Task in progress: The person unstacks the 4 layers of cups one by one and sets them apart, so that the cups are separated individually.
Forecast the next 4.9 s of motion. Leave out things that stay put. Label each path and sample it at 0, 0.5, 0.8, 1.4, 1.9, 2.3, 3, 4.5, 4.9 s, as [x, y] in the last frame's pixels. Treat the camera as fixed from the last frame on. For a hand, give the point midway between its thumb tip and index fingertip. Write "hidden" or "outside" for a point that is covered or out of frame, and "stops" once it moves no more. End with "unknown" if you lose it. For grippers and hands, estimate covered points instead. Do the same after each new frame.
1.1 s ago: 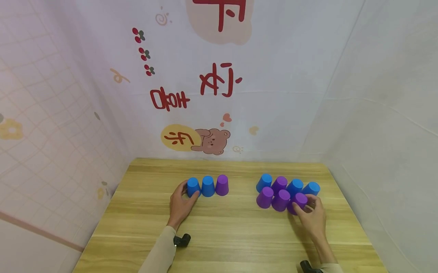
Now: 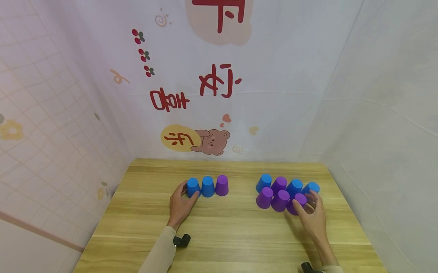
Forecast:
right hand: [304, 197] [306, 187] [293, 178] [253, 174] [234, 177] [226, 180] [220, 182] [224, 183] [226, 181]

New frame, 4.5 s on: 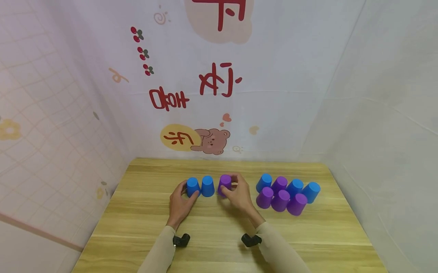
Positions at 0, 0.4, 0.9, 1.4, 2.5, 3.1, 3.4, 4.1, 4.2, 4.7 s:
purple plastic cup: [224, 185] [226, 183] [227, 182] [238, 182] [286, 189] [309, 195] [317, 197] [322, 203] [321, 204] [316, 208]
right hand: [225, 183] [226, 181] [228, 179] [239, 180] [290, 187] [316, 194] [323, 196] [328, 201] [327, 203] [322, 207]

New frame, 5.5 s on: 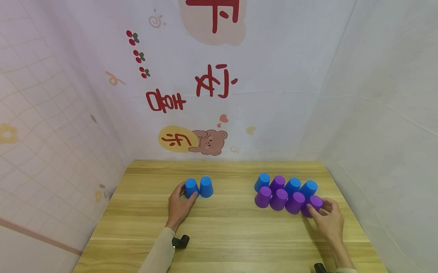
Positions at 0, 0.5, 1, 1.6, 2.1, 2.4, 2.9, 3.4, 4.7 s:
right hand: [317, 205] [318, 202] [321, 199] [324, 192] [312, 185] [295, 181] [261, 180] [236, 180] [206, 182]

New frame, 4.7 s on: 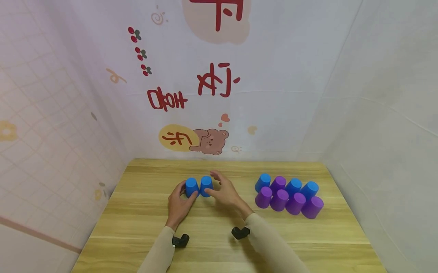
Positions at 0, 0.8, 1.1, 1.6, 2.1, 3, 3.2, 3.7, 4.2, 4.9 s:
blue plastic cup: [206, 186] [206, 186] [206, 186] [208, 187] [212, 184] [221, 180] [224, 181] [236, 184] [256, 190] [291, 198]
right hand: [206, 181] [204, 182] [204, 183] [206, 182] [211, 180] [220, 178] [224, 178] [236, 182] [258, 188] [297, 197]

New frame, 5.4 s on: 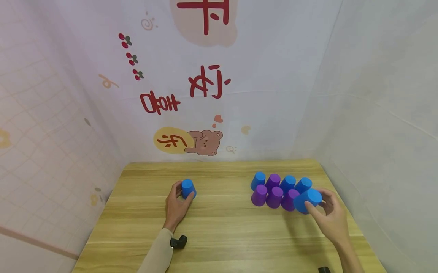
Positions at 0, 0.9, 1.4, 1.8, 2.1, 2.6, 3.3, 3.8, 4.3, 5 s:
blue plastic cup: [307, 201] [314, 215] [312, 219] stops
blue plastic cup: [188, 189] [188, 189] [188, 189] [188, 189] [188, 189] [189, 188] [213, 192] [241, 203] [273, 217] [290, 215]
left hand: [188, 189] [187, 189] [187, 189] [187, 189] [188, 189] [188, 187] [213, 191] [244, 202] [277, 217] [295, 215]
right hand: [313, 199] [319, 213] [317, 217] stops

